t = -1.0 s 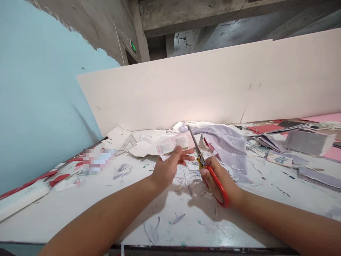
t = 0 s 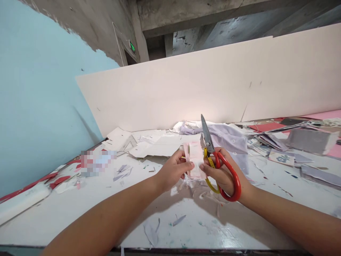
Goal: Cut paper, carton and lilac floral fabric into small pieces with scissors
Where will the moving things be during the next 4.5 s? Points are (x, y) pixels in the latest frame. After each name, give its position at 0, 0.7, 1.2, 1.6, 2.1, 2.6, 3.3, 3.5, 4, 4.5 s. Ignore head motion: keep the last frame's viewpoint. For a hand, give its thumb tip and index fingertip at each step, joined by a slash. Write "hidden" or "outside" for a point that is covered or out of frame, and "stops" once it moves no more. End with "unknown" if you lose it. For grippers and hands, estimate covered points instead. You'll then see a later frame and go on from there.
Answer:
scissors with red and yellow handles: (213, 155) (208, 159) (204, 166) (205, 162) (230, 142) (208, 161) (205, 166) stops
small paper-backed piece of lilac floral fabric: (195, 159) (179, 141) (176, 138) (173, 137) (170, 138) (174, 139) stops
left hand: (195, 165)/(195, 159) (184, 149)/(183, 148) (183, 145)/(181, 147) (180, 145)/(179, 146) (177, 146)/(177, 146) (182, 147)/(180, 148) stops
right hand: (200, 165)/(212, 158) (206, 162)/(204, 158) (200, 169)/(198, 164) (204, 163)/(201, 161) (225, 136)/(220, 149) (206, 163)/(204, 161) (202, 167)/(200, 167) (201, 167)/(200, 169) stops

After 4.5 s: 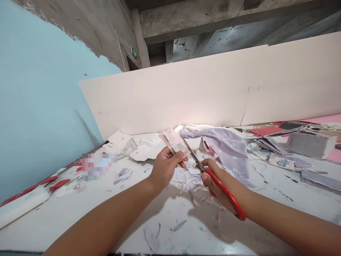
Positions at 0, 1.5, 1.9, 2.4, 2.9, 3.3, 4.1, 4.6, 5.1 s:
small paper-backed piece of lilac floral fabric: (174, 144) (176, 145) (180, 147) (180, 147) (180, 148) (180, 149) (180, 151) (176, 151) (178, 152)
left hand: (184, 150)/(182, 152) (183, 152)/(183, 153) (187, 154)/(187, 156) (188, 156)/(187, 158) (188, 157)/(187, 159) (187, 157)/(186, 160) (178, 147)/(180, 151) (172, 144)/(175, 145) (174, 145)/(176, 151)
right hand: (199, 172)/(200, 172) (206, 172)/(205, 165) (202, 174)/(203, 172) (201, 172)/(204, 173) (200, 173)/(205, 174) (201, 174)/(205, 174) (199, 175)/(205, 175) (197, 178)/(202, 176) (206, 183)/(200, 171)

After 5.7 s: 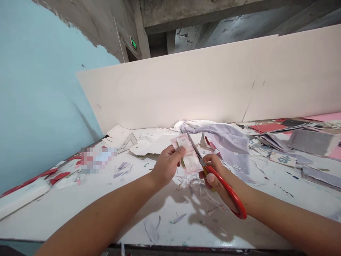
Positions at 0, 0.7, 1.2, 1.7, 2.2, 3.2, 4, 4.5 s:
scissors with red and yellow handles: (206, 168) (207, 167) (211, 158) (211, 156) (209, 160) (203, 168) stops
small paper-backed piece of lilac floral fabric: (187, 154) (189, 156) (188, 155) (194, 172) (185, 154) (177, 144) stops
left hand: (183, 147)/(184, 155) (185, 149)/(185, 159) (183, 148)/(184, 156) (200, 166)/(202, 169) (184, 146)/(185, 152) (175, 141)/(176, 143) stops

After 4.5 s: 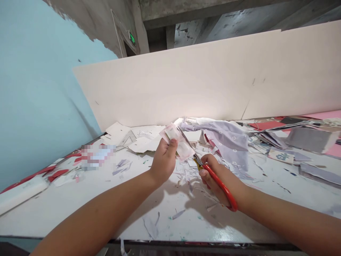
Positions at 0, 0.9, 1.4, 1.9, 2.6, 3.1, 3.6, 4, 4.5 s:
scissors with red and yellow handles: (201, 164) (205, 159) (214, 150) (233, 141) (221, 147) (220, 148) (216, 152) stops
small paper-backed piece of lilac floral fabric: (177, 142) (178, 144) (202, 177) (207, 159) (197, 160) (194, 153) (195, 162) (196, 165) (192, 163)
left hand: (174, 138)/(176, 140) (174, 139)/(176, 140) (195, 172)/(207, 172) (202, 176)/(198, 158) (191, 164)/(192, 161) (192, 160)/(190, 157) (198, 164)/(197, 162) (200, 165)/(200, 164) (195, 158)/(195, 161)
right hand: (197, 168)/(201, 169) (201, 163)/(203, 157) (203, 163)/(206, 160) (211, 144)/(210, 143) (208, 157)/(214, 144) (206, 154)/(213, 146) (202, 164)/(207, 150) (204, 164)/(205, 154) (205, 160)/(207, 152)

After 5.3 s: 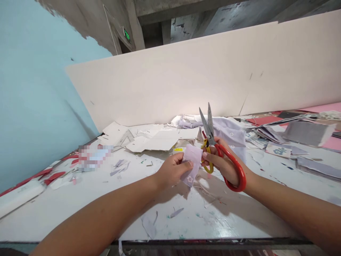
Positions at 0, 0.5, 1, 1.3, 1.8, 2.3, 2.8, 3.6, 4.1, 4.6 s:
scissors with red and yellow handles: (215, 146) (214, 148) (211, 153) (204, 157) (207, 160) (207, 159) (206, 159) (206, 160) (207, 160) (209, 151)
small paper-backed piece of lilac floral fabric: (191, 164) (194, 165) (188, 159) (181, 151) (188, 146) (189, 145) (189, 146) (189, 147) (189, 146) (186, 144)
left hand: (196, 163)/(196, 162) (195, 165)/(196, 167) (188, 148)/(187, 151) (179, 140)/(179, 143) (187, 133)/(185, 137) (185, 133)/(184, 138) (181, 135)/(183, 141) (181, 136)/(180, 146) (181, 137)/(180, 146) (178, 134)/(178, 142)
right hand: (203, 153)/(207, 146) (202, 157)/(206, 148) (202, 156)/(204, 150) (202, 160)/(200, 160) (206, 160)/(201, 161) (203, 160)/(200, 160) (203, 160)/(200, 161) (200, 160)/(201, 163) (200, 159)/(203, 164) (209, 149)/(204, 148)

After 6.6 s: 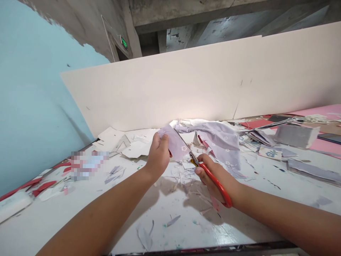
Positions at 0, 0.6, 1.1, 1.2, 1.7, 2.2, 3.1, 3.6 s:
scissors with red and yellow handles: (199, 164) (208, 152) (213, 151) (214, 151) (203, 159) (200, 162) stops
small paper-backed piece of lilac floral fabric: hidden (185, 153) (189, 153) (189, 150) (172, 133) stops
right hand: (194, 165)/(198, 168) (205, 151)/(201, 152) (197, 160)/(204, 156) (197, 160)/(203, 154) (194, 172)/(195, 153) (199, 166)/(193, 163) (194, 164)/(193, 157) (193, 164)/(194, 158)

